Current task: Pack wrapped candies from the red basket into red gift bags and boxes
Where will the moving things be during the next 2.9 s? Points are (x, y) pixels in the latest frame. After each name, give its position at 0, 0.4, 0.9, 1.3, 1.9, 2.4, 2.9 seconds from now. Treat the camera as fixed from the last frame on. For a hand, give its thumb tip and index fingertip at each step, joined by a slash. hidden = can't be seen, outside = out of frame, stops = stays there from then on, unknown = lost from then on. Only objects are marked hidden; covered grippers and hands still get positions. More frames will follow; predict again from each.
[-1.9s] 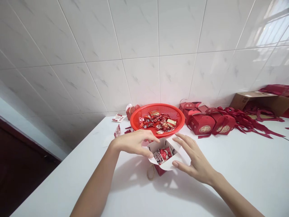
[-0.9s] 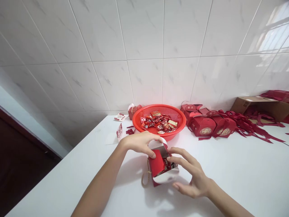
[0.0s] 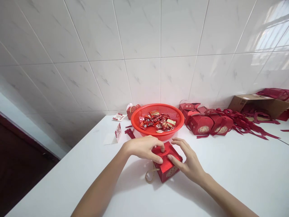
red hexagonal gift box with twine handle: (166, 163) (167, 158) (192, 142) (207, 133) (209, 136) stops
white folded card with red print: (117, 133) (117, 133) (117, 133) (117, 133) (115, 133) (128, 117) (172, 127)
left hand: (163, 163)/(163, 155) (166, 162)/(162, 151) (166, 156)/(168, 143) (151, 131)/(153, 127) (121, 124)/(118, 122) (122, 114)/(124, 109) (164, 127)/(163, 123)
right hand: (170, 154)/(170, 144) (164, 167)/(169, 139) (191, 142)/(193, 129) (204, 131)/(214, 125) (203, 127)/(212, 118) (180, 144)/(179, 133) (177, 155)/(176, 134)

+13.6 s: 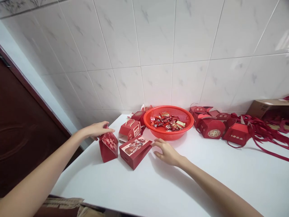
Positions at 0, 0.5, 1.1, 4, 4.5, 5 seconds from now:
red gift bag with wedding couple illustration: (135, 151) (136, 152) (150, 161) (164, 153) stops
left hand: (114, 128)/(110, 125) (142, 143)/(139, 137) (157, 147)/(153, 136) (160, 127)/(162, 127) (157, 128)/(159, 125) (157, 130)/(163, 123)
right hand: (156, 153)/(151, 148) (164, 160)/(160, 158) (167, 146)/(167, 156) unknown

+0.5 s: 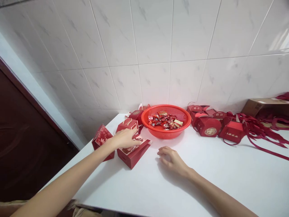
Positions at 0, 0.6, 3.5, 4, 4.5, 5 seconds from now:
red gift bag with wedding couple illustration: (133, 151) (147, 160) (162, 152) stops
left hand: (140, 142)/(137, 136) (154, 146)/(150, 135) (157, 126)/(160, 126) (154, 127)/(156, 125) (154, 130)/(160, 122) (157, 133)/(161, 131)
right hand: (161, 159)/(157, 157) (164, 145)/(165, 155) unknown

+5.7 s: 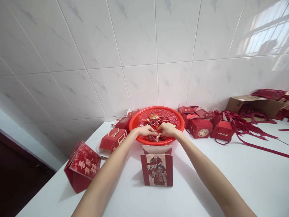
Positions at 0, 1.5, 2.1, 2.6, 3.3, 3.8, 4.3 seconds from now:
left hand: (161, 136)/(156, 139) (160, 135)/(159, 134) (157, 122)/(155, 124) (155, 124)/(155, 126) (151, 130)/(152, 133) (153, 126)/(157, 125) (150, 141)/(153, 130)
right hand: (156, 134)/(160, 135) (161, 121)/(162, 119) (161, 118)/(163, 120) (161, 126)/(160, 126) (162, 135)/(155, 132) (160, 122)/(162, 122) (160, 120)/(162, 119)

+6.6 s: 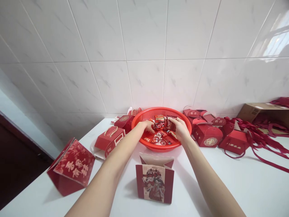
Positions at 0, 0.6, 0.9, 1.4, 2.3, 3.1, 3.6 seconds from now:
handful of wrapped candies: (164, 125) (163, 124) (162, 124) (165, 123) (168, 122) (169, 120) (171, 139)
right hand: (167, 118)/(170, 119) (168, 118)/(171, 119) (167, 118)/(168, 117) (168, 117)/(171, 118) (172, 116)/(178, 117) (171, 115)/(172, 112) (172, 145)/(171, 134)

